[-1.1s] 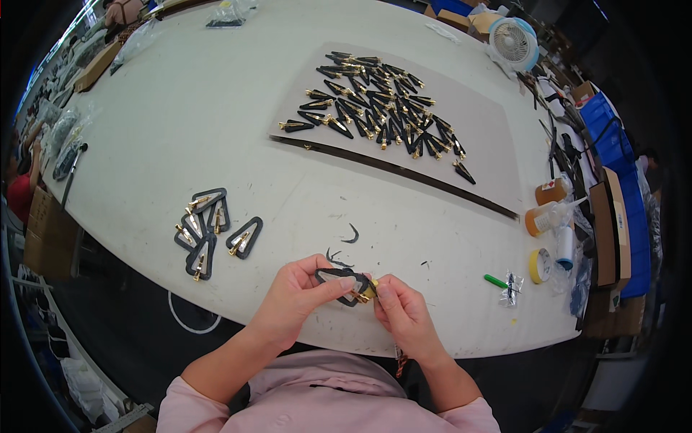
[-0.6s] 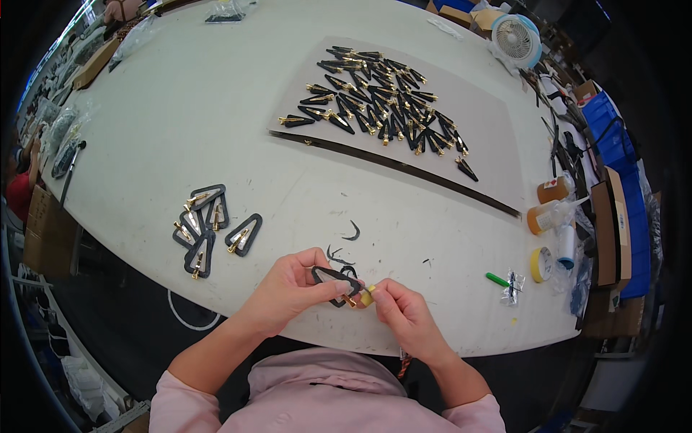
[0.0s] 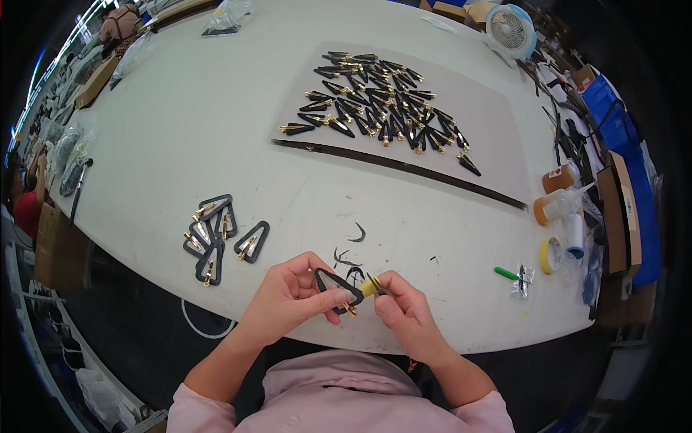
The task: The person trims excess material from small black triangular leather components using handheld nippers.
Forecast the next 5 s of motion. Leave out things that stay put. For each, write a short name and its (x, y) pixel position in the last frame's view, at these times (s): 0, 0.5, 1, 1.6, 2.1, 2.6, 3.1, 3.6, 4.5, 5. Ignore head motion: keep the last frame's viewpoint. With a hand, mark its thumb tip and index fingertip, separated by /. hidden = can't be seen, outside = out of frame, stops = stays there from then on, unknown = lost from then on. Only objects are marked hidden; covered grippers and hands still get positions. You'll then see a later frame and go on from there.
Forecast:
black triangular leather piece with gold clasp: (339, 290) (318, 267) (334, 264) (334, 256) (349, 266) (380, 243) (385, 242) (370, 259) (352, 283) (352, 284)
red-handled thread nippers: (377, 287) (386, 274) (364, 281) (395, 258) (393, 270) (430, 236) (437, 237) (413, 256) (379, 300) (375, 294)
left hand: (344, 294)/(340, 283) (320, 275)/(315, 255) (334, 283)/(337, 271) (327, 274)/(340, 266) (349, 290)/(354, 278) (335, 290)/(358, 280) (331, 272)/(336, 271) (325, 268)/(339, 251) (347, 286)/(343, 282) (348, 288)/(344, 284)
right hand: (370, 299)/(364, 298) (380, 286)/(388, 272) (365, 289)/(374, 269) (383, 272)/(397, 252) (374, 272)/(369, 265) (398, 239)/(396, 242) (405, 239)/(403, 240) (386, 262)/(385, 261) (390, 286)/(374, 316) (387, 287)/(378, 318)

